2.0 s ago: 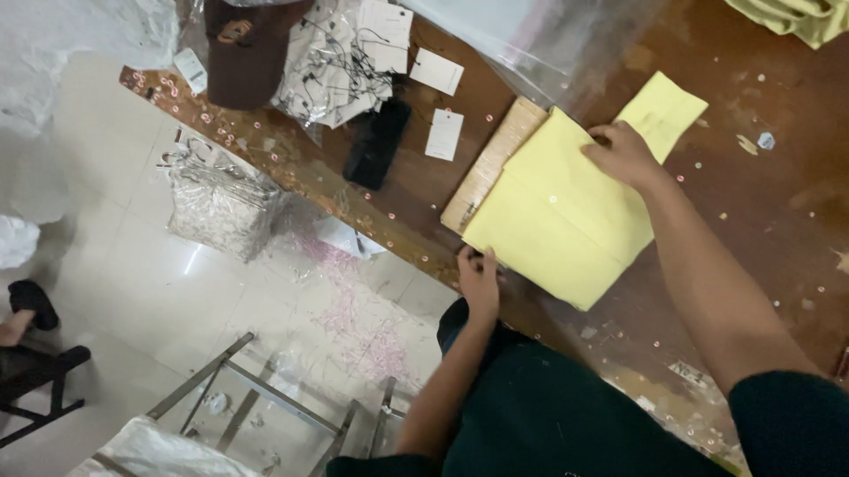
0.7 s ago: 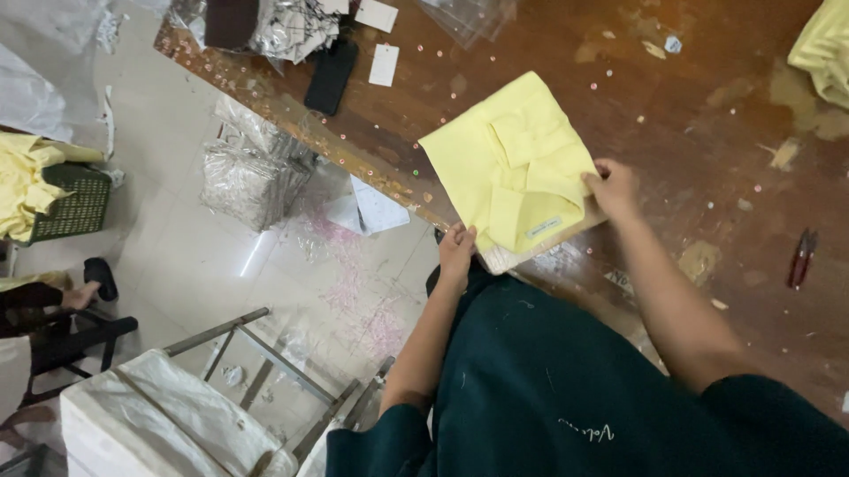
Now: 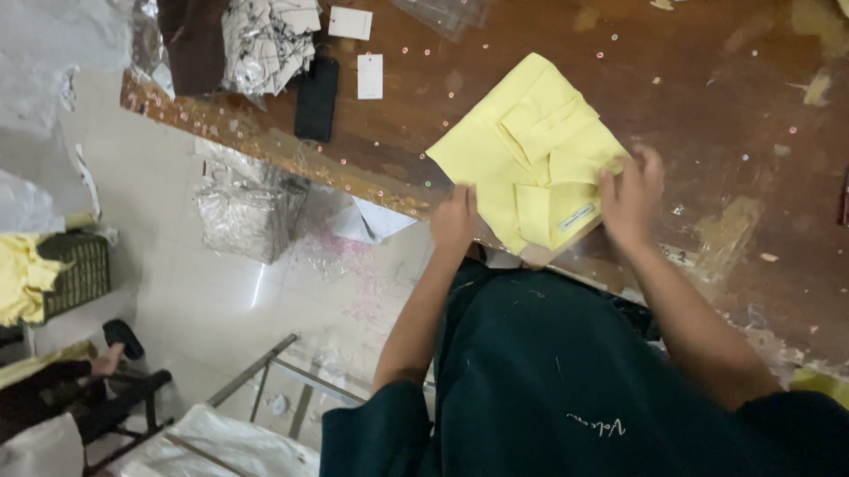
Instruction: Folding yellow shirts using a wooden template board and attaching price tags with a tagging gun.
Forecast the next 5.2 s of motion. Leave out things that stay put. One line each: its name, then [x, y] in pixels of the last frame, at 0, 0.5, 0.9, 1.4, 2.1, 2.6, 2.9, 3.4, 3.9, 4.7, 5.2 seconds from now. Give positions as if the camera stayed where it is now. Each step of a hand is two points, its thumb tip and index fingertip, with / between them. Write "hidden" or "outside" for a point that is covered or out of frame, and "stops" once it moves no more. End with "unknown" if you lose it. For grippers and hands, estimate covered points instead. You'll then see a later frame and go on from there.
yellow collared shirt: [528, 152] [540, 152] [542, 149] [529, 151] [465, 98] [460, 88] [464, 91] [460, 100] [467, 102] [478, 110] [479, 110]
wooden template board: [541, 252] [595, 221] [682, 286] [712, 209] stops
white price tag: [350, 23] [350, 23] [350, 23] [350, 23] [350, 23] [364, 24] outside [428, 49] [481, 121] [589, 176] [553, 225]
left hand: [474, 190]/[467, 199] [518, 135]/[537, 113] [519, 134]/[534, 110] [528, 216]/[518, 186] [361, 57]/[358, 36] [334, 35]/[343, 1] outside [410, 74]/[418, 71] [465, 121]/[474, 116] [497, 205]/[504, 186] [497, 196]/[504, 175]
right hand: [606, 170]/[616, 161] [582, 238]/[572, 240] [725, 355]/[727, 355] [561, 220]/[558, 189] [477, 171]/[484, 147] [473, 164]/[481, 138] [476, 167]/[483, 139] [504, 156]/[515, 139] [555, 167]/[544, 176] [623, 145]/[621, 166] [546, 180]/[540, 173]

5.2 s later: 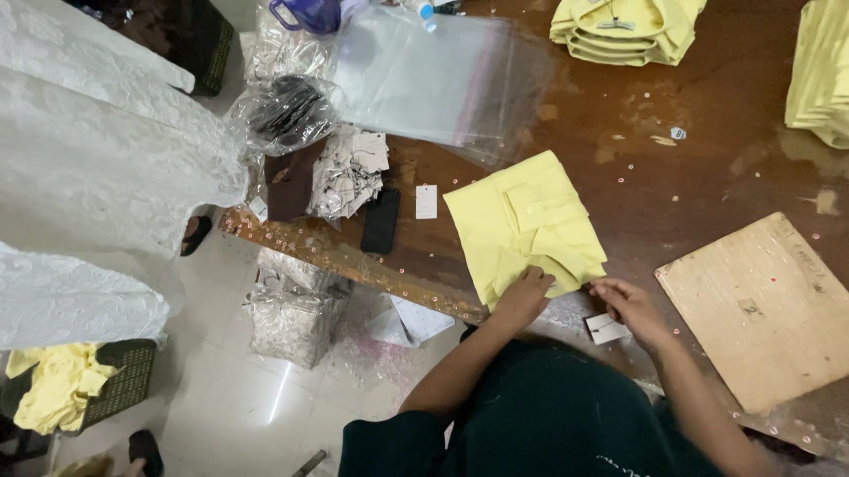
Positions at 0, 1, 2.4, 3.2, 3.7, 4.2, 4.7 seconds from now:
white price tag: [606, 327] hidden hidden [590, 321] stops
left hand: [547, 300]/[553, 281] [579, 288]/[583, 285] [566, 261]/[567, 262] [578, 291]/[596, 266] stops
right hand: [598, 287]/[590, 281] [581, 294]/[577, 298] [590, 336]/[586, 318] [588, 293]/[584, 290] stops

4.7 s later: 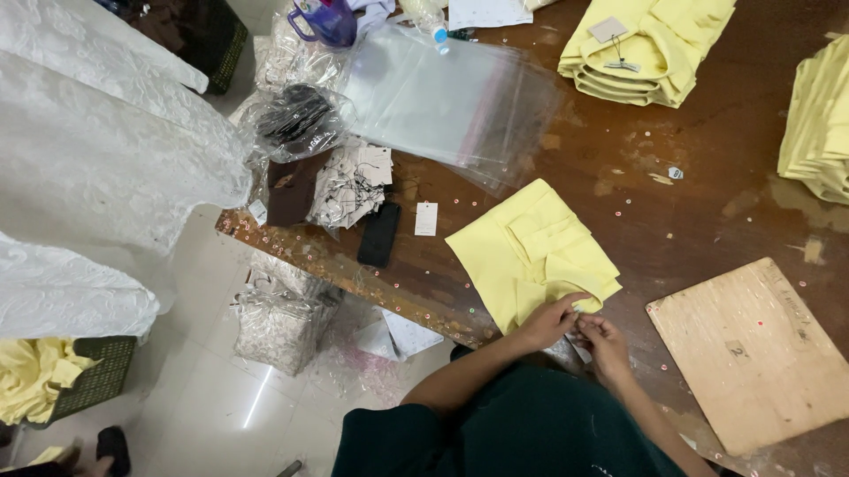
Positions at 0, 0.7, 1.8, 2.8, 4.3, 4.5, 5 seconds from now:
white price tag: [580, 348] [570, 346] [595, 352] [631, 300] [584, 307] [577, 307] [729, 240]
left hand: [575, 317]/[592, 297] [582, 312]/[588, 303] [559, 314]/[564, 297] [545, 323]/[549, 302] [533, 297]/[532, 292] [533, 297]/[531, 291] [542, 303]/[542, 294]
right hand: [580, 321]/[580, 317] [585, 318]/[580, 315] [589, 354]/[598, 354] [638, 315]/[653, 286] [602, 315]/[606, 307] [597, 315]/[600, 309] [555, 297]/[550, 279]

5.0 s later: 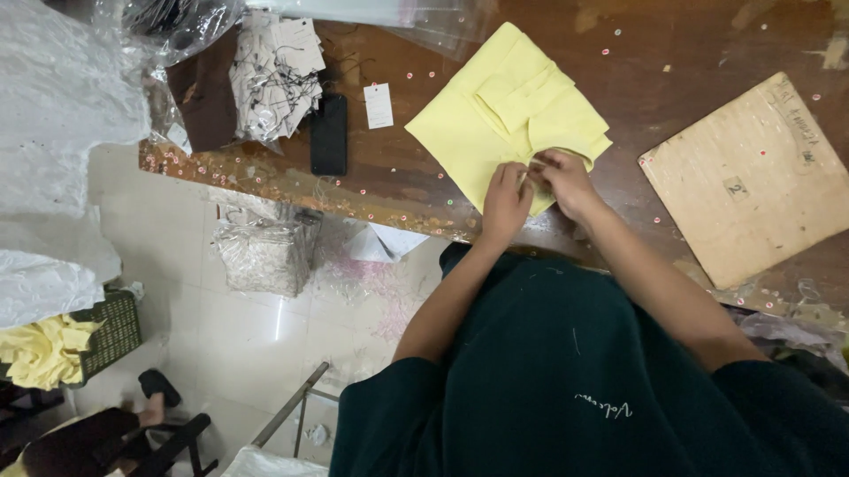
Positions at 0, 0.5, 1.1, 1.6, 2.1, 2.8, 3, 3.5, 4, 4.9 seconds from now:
yellow collared shirt: [508, 117] [505, 122] [549, 162] [576, 150] outside outside outside stops
white price tag: [743, 58] outside outside outside outside outside outside outside hidden hidden
left hand: [526, 182]/[526, 173] [491, 195]/[459, 185] [521, 193]/[488, 191] [562, 173]/[525, 169] outside outside outside [712, 214]/[731, 188] [644, 317]/[671, 299] outside
right hand: [540, 173]/[533, 152] [587, 109]/[597, 95] [595, 183]/[605, 179] [636, 143]/[638, 151] outside outside outside [701, 262]/[722, 239] [599, 334]/[620, 331] outside

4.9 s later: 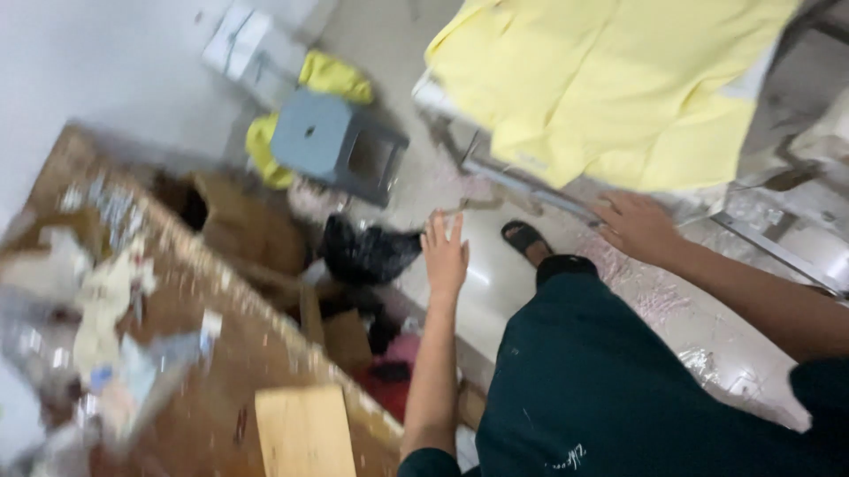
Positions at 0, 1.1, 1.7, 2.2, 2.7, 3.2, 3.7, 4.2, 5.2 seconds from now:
yellow collared shirt: [610, 80] [566, 105] [491, 256] [503, 302] [390, 233] [353, 376] [405, 375] [414, 378] [400, 381]
left hand: [465, 245]/[459, 217] [405, 115]/[410, 112] [444, 400]/[447, 412] outside outside outside outside outside outside
right hand: [601, 230]/[592, 208] [585, 172]/[580, 160] [546, 295]/[551, 296] [469, 330]/[467, 327] [257, 332]/[242, 337] outside outside outside outside

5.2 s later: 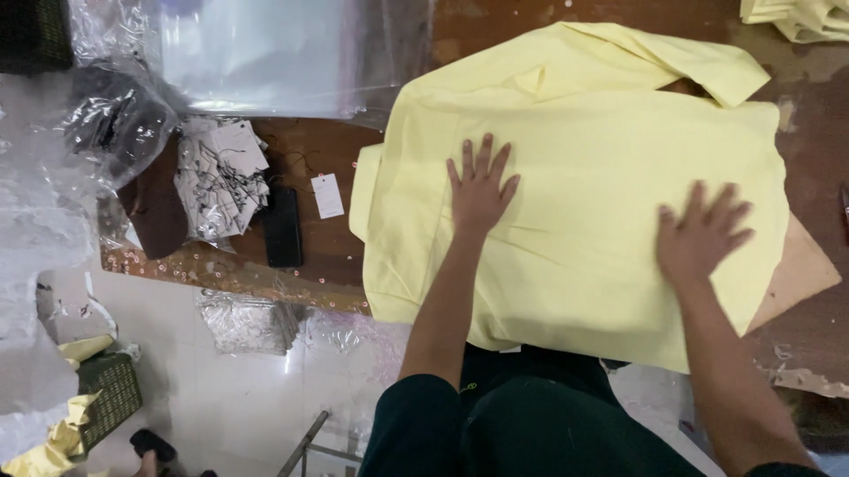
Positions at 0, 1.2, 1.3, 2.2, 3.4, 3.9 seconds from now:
yellow collared shirt: [577, 219] [545, 203] [550, 205] [578, 223] [555, 161] [549, 148]
red and black thread snips: [845, 212] hidden hidden [829, 213] [548, 79] [534, 69]
left hand: [517, 178]/[509, 145] [506, 170]/[500, 134] [507, 170]/[501, 134] [521, 186]/[508, 152] [516, 54]/[512, 54] [517, 46]/[519, 46]
right hand: [662, 211]/[701, 182] [539, 78]/[544, 75] [564, 62]/[572, 63] [833, 222]/[841, 223] [552, 75]/[553, 71] [531, 72]/[534, 63]

